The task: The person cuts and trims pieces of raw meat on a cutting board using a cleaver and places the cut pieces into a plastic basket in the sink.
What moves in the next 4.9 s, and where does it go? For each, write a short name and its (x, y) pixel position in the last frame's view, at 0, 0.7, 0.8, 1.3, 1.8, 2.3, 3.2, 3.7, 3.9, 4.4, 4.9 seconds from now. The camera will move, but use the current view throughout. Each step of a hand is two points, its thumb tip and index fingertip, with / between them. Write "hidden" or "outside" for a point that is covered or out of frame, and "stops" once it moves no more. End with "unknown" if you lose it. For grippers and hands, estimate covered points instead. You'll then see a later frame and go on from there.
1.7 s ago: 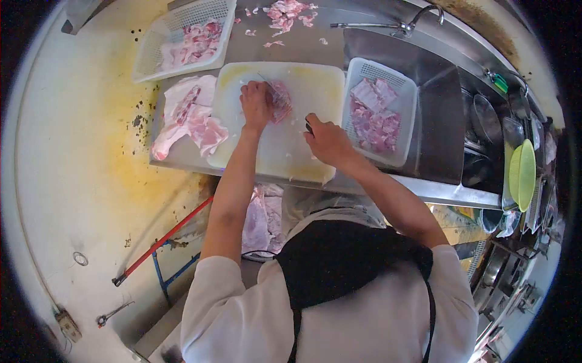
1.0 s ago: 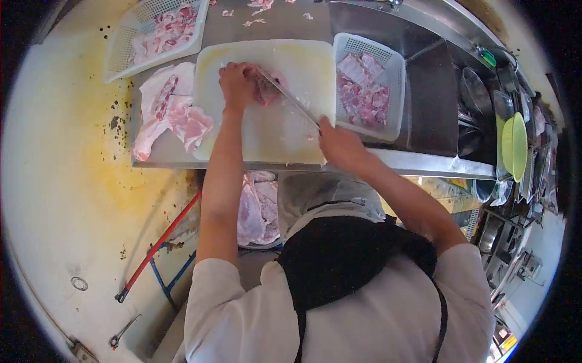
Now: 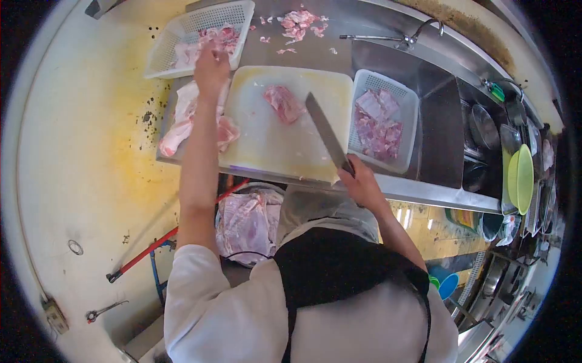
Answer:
steel cleaver: (328, 134) (274, 89) (271, 88) (339, 157) (423, 158) (342, 156) (326, 123) (308, 50) (294, 98) (289, 97) (281, 88)
dark pink meat chunk: (284, 104) (283, 103) (280, 103) (293, 113) (380, 110) hidden hidden hidden hidden hidden hidden
long pink meat strip: (200, 102) (200, 102) (200, 102) (200, 102) (200, 102) (200, 105) (294, 110) (289, 109) stops
left hand: (224, 54)/(224, 52) (274, 103)/(271, 91) (274, 102)/(271, 93) (281, 91)/(276, 86) (380, 112)/(377, 98) (220, 98)/(215, 94) (288, 113)/(288, 112) (256, 115)/(253, 111) (264, 112)/(262, 109) (262, 117)/(259, 113) (289, 111)/(287, 103)
right hand: (340, 171)/(345, 164) (292, 117)/(298, 108) (285, 110)/(292, 102) (360, 194)/(367, 188) (415, 190)/(412, 188) (359, 191)/(363, 183) (336, 163)/(343, 156) (315, 95)/(324, 91) (311, 130)/(317, 124) (306, 123)/(314, 116) (292, 113)/(301, 110)

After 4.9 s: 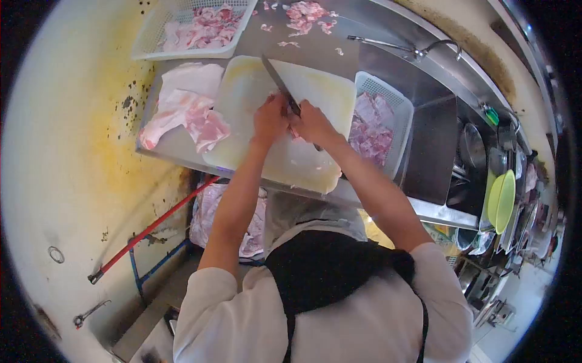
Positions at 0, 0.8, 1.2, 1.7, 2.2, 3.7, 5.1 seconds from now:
steel cleaver: (282, 87) (386, 168) (383, 165) (380, 141) (356, 104) (341, 145) (333, 115)
long pink meat strip: (287, 117) (291, 108) (293, 119) (347, 120) (345, 125) (350, 126) (339, 129)
left hand: (287, 114)/(285, 104) (340, 132)/(332, 129) (276, 94)/(258, 89) (330, 126)/(332, 114) (329, 128)/(331, 123) (323, 124)/(320, 125) (305, 142)/(313, 129)
right hand: (291, 117)/(300, 113) (385, 206)/(388, 203) (387, 201)/(388, 197) (381, 172)/(379, 173) (357, 132)/(355, 131) (345, 174)/(344, 178) (338, 146)/(337, 146)

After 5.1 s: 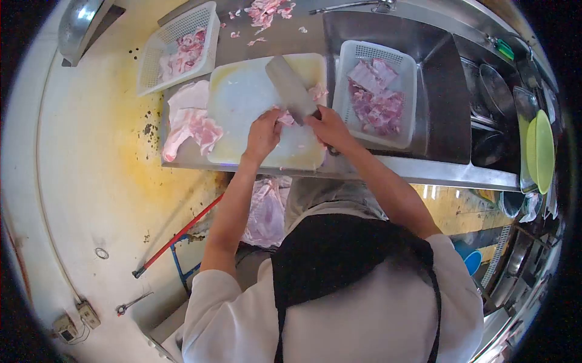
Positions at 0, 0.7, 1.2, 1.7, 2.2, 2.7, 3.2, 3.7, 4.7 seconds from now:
steel cleaver: (294, 92) (313, 155) (306, 137) (265, 107) (344, 112) (378, 118) (306, 72) (323, 117) (310, 112)
long pink meat strip: (306, 103) (297, 107) (297, 104) (296, 104) (296, 104) (313, 91) (302, 100) (308, 86) (308, 83)
small fat trimming: hidden hidden hidden (264, 120) (193, 50) hidden hidden hidden hidden
left hand: (279, 125)/(281, 111) (251, 118)/(250, 117) (277, 129)/(274, 126) (262, 122)/(266, 123) (209, 55)/(206, 53) (300, 79)/(295, 77) (292, 111)/(291, 110) (287, 109)/(287, 106) (282, 102)/(282, 106)
right hand: (306, 119)/(310, 120) (336, 181)/(339, 176) (331, 169)/(337, 157) (289, 136)/(293, 126) (358, 153)/(362, 148) (380, 152)/(379, 150) (320, 101)/(321, 102) (338, 146)/(339, 147) (328, 138)/(329, 137)

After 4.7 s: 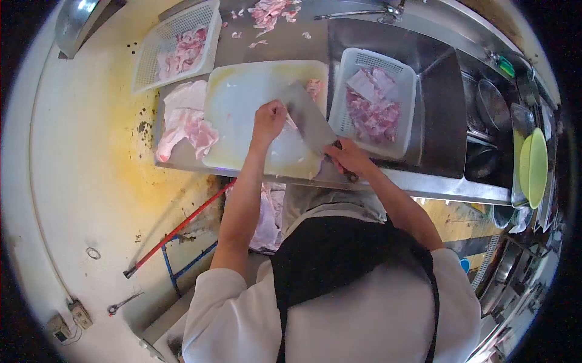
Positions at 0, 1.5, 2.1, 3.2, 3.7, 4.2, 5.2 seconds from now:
steel cleaver: (309, 121) (336, 155) (302, 133) (380, 155) (371, 155) (327, 149) (371, 154)
long pink meat strip: (310, 93) (296, 108) (298, 107) (304, 108) (304, 107) (303, 105) (299, 102)
left hand: (282, 109)/(282, 113) (241, 124)/(249, 128) (280, 131)/(275, 133) (263, 54)/(266, 54) (297, 132)/(291, 132) (285, 132)/(278, 131) (271, 112)/(267, 113)
right hand: (326, 149)/(327, 147) (364, 188)/(371, 177) (325, 165)/(330, 152) (381, 195)/(385, 193) (376, 196)/(382, 191) (347, 187)/(352, 172) (378, 196)/(384, 193)

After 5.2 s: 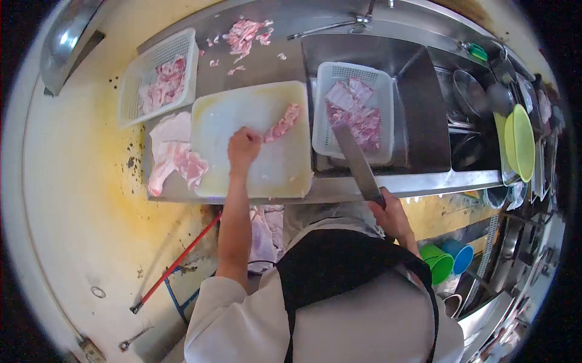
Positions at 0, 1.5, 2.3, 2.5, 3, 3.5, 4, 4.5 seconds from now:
steel cleaver: (357, 164) (326, 177) (402, 155) (375, 139) (295, 156) (320, 157) (300, 108) (302, 126)
long pink meat strip: (282, 123) (284, 124) (336, 114) hidden hidden hidden hidden hidden
fatty meat slab: (192, 167) (192, 167) (192, 167) (192, 167) (182, 161) (196, 98) (270, 116) (269, 118)
left hand: (256, 137)/(253, 138) (259, 170)/(255, 169) (336, 111)/(333, 106) (276, 131)/(274, 127) (183, 173)/(182, 168) (172, 103)/(179, 95) (283, 134)/(272, 115) (285, 144)/(269, 123)
right hand: (370, 204)/(375, 199) (354, 206)/(360, 196) (396, 186)/(397, 184) (378, 173)/(379, 173) (321, 187)/(325, 175) (335, 185)/(335, 181) (313, 137)/(314, 137) (323, 147)/(325, 149)

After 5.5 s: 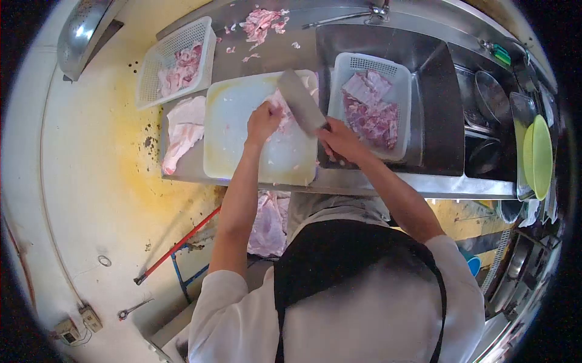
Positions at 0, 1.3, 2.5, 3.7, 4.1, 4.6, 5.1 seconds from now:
steel cleaver: (303, 105) (307, 147) (263, 115) (372, 153) (346, 124) (305, 96) (307, 106)
left hand: (279, 112)/(275, 114) (259, 118)/(260, 117) (235, 128)/(237, 127) (293, 99)/(289, 92) (262, 98)/(259, 95) (293, 121)/(279, 100) (294, 121)/(280, 101)
right hand: (316, 132)/(317, 130) (326, 171)/(325, 169) (278, 135)/(283, 127) (373, 186)/(374, 185) (353, 160)/(354, 160) (322, 119)/(325, 118) (326, 131)/(328, 134)

